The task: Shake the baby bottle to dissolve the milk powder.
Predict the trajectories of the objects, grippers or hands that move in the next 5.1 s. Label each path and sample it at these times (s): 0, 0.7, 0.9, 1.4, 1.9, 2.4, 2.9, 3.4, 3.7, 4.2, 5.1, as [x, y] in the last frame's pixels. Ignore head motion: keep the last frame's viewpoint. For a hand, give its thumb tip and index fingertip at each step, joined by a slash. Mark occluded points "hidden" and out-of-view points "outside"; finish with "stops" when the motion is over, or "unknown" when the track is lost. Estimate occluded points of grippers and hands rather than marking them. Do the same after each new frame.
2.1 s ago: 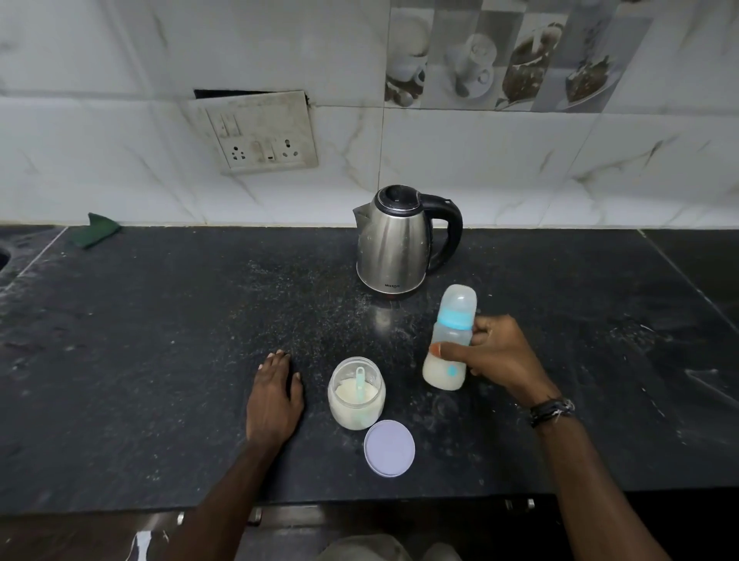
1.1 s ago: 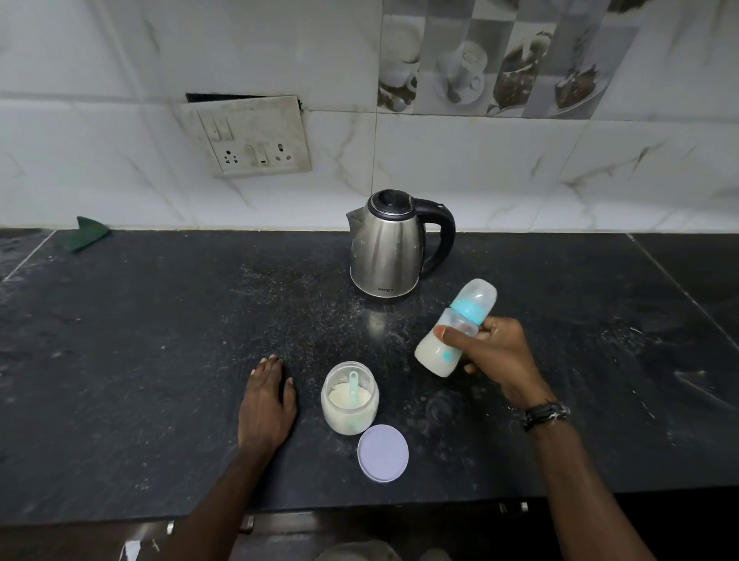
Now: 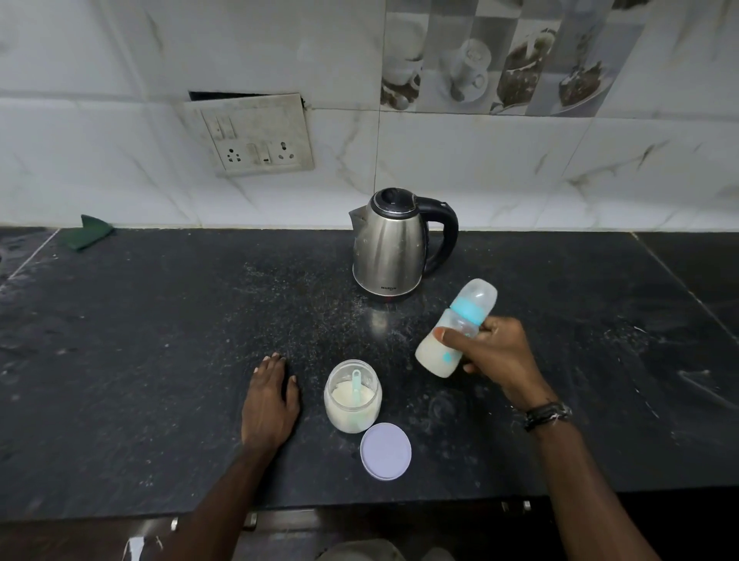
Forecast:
baby bottle with blue collar: [456, 329] [456, 337] [457, 336] [459, 332] [458, 343] [455, 347] [457, 352] [452, 355] [456, 345] [461, 352] [463, 344]
right hand: [438, 339]/[452, 332] [436, 349]/[451, 342] [436, 347]/[451, 341] [440, 346]/[456, 336] [443, 361]/[459, 344] [436, 366]/[455, 349] [434, 365]/[456, 345] [437, 370]/[451, 352] [439, 361]/[455, 346] [438, 362]/[463, 348] [444, 361]/[459, 345]

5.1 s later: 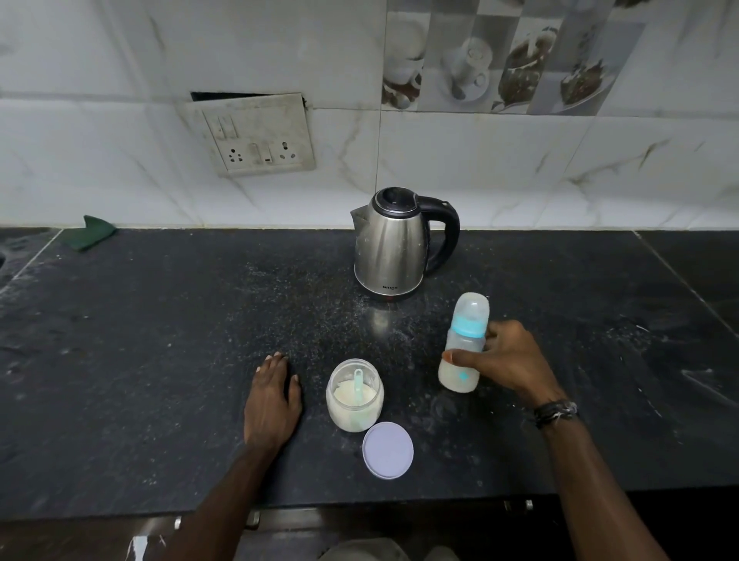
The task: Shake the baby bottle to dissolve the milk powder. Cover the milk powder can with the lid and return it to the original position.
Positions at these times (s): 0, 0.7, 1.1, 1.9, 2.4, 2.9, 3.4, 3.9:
baby bottle with blue collar: [464, 342] [467, 347] [462, 345] [418, 292] stops
round lavender lid: [388, 450] [388, 450] [388, 450] [388, 450] [388, 450] [388, 450] [383, 447] [410, 407]
left hand: [293, 381]/[285, 366] [292, 381]/[285, 365] [292, 381]/[285, 365] [293, 376]/[286, 365] [295, 376]/[288, 364] [292, 377]/[290, 366] [326, 391]/[311, 367] [378, 431]/[324, 358]
right hand: [446, 360]/[461, 344] [451, 365]/[463, 345] [446, 365]/[464, 337] [400, 306]/[426, 292] [400, 311]/[424, 294] [429, 351]/[425, 359] [360, 473]/[395, 427] [392, 425]/[396, 372]

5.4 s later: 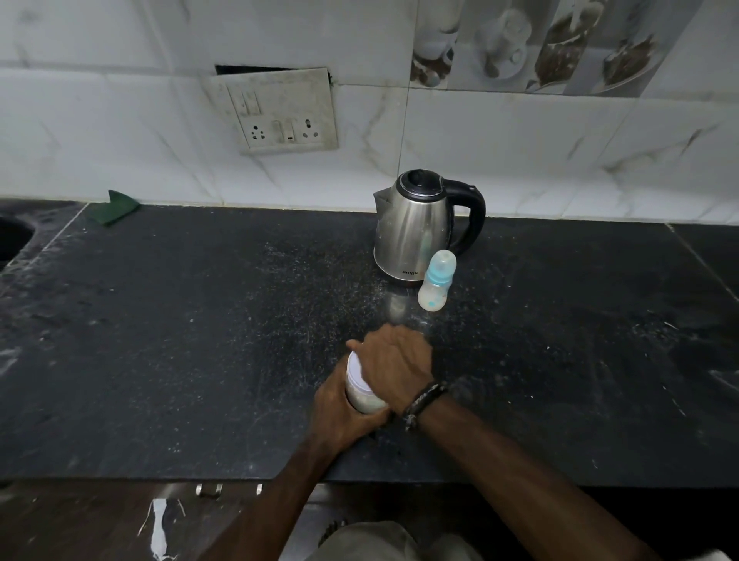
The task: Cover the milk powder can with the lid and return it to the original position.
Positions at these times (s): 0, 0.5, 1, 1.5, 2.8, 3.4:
clear milk powder jar: [366, 390] [365, 389] [370, 385] [365, 388] [382, 313] [387, 287]
round lavender lid: [367, 370] [368, 369] [370, 366] [367, 367] [382, 295] [389, 267]
left hand: [393, 407]/[369, 361] [390, 413]/[362, 364] [363, 401]/[336, 368] [396, 406]/[369, 359] [390, 342]/[363, 294] [385, 306]/[368, 290]
right hand: [352, 336]/[373, 343] [374, 385]/[361, 342] [370, 332]/[390, 341] [359, 405]/[385, 371] [402, 376]/[421, 372] [405, 372]/[424, 368]

